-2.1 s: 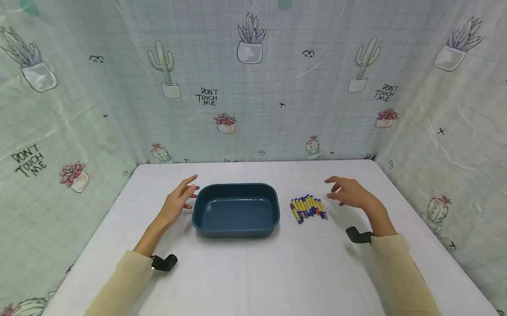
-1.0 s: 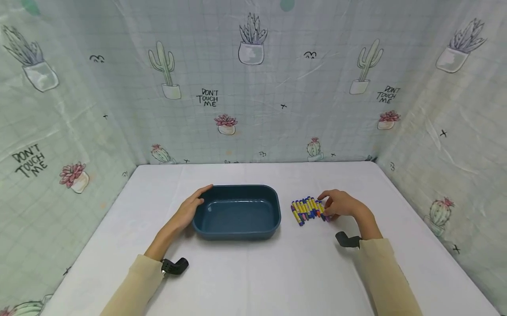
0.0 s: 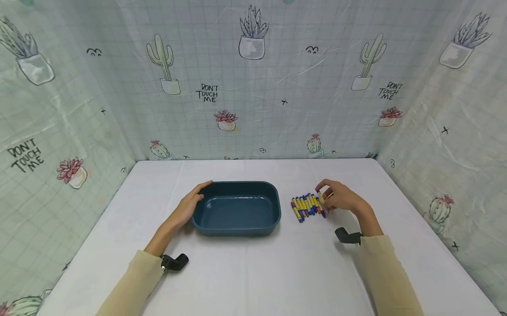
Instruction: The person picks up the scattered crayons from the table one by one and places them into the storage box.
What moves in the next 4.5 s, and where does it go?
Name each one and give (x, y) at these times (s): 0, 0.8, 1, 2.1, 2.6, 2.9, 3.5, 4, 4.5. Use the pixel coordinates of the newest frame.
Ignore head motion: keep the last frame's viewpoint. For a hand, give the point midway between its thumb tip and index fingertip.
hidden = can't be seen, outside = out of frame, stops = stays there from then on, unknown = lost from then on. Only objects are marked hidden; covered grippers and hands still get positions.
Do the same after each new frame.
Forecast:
purple crayon with yellow wrapper: (322, 200) (298, 182) (288, 179) (236, 201) (229, 208) (225, 215) (222, 221) (222, 224) (223, 227)
right hand: (318, 198) (295, 181) (284, 179) (229, 200) (221, 209) (218, 214) (214, 221) (213, 223) (215, 211)

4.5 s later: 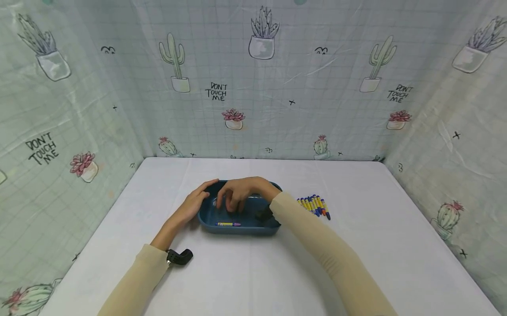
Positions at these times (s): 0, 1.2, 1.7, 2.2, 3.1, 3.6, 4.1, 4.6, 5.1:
dark crayon with yellow wrapper: (326, 209) (326, 209) (326, 209) (326, 209) (327, 208) (327, 204) (326, 202) (319, 200) (300, 191)
right hand: (222, 209) (295, 184) (321, 196) (323, 205) (323, 205) (324, 202) (322, 198) (316, 196) (297, 189)

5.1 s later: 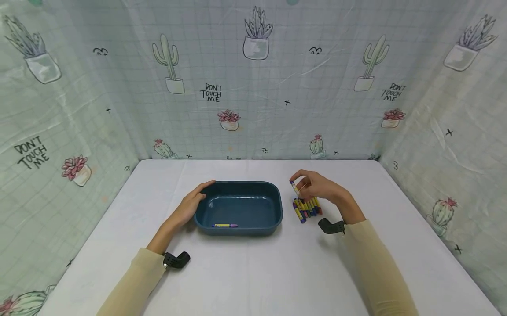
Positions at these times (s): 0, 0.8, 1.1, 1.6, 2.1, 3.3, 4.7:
dark crayon with yellow wrapper: (296, 190) (253, 192) (239, 200) (228, 212) (223, 218) stops
right hand: (294, 189) (248, 191) (233, 200) (221, 212) (216, 218) (225, 202) (315, 196)

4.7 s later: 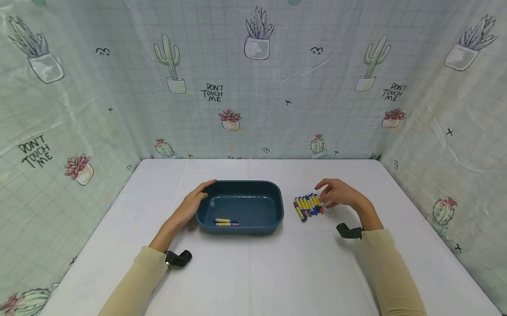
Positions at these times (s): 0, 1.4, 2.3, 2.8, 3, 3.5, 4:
red-orange crayon with yellow wrapper: (319, 204) (319, 203) (319, 201) (319, 200) (318, 199) (316, 197) (312, 195)

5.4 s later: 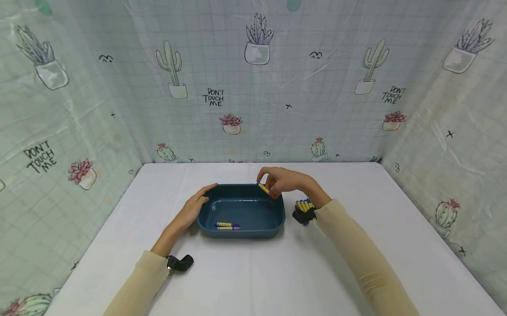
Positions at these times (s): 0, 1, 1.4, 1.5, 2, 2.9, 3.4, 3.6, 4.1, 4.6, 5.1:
red-orange crayon with yellow wrapper: (267, 190) (246, 205) (241, 210) (240, 210) (237, 214) (232, 219) stops
right hand: (262, 188) (240, 204) (235, 208) (234, 209) (230, 213) (226, 218) (226, 221) (226, 221) (231, 208) (261, 188) (298, 189)

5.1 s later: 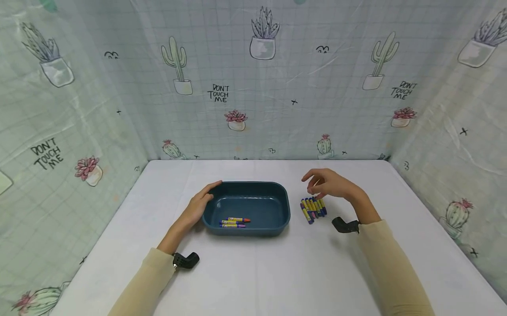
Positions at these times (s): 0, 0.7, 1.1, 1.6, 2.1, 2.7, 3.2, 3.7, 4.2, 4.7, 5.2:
blue crayon with yellow wrapper: (323, 206) (323, 206) (323, 206) (322, 204) (323, 205) (324, 204) (324, 202) (323, 199) (322, 197) (316, 194) (296, 187)
right hand: (304, 187) (321, 197) (321, 199) (320, 201) (320, 202) (320, 201) (321, 199) (321, 196) (320, 194) (312, 192) (292, 185)

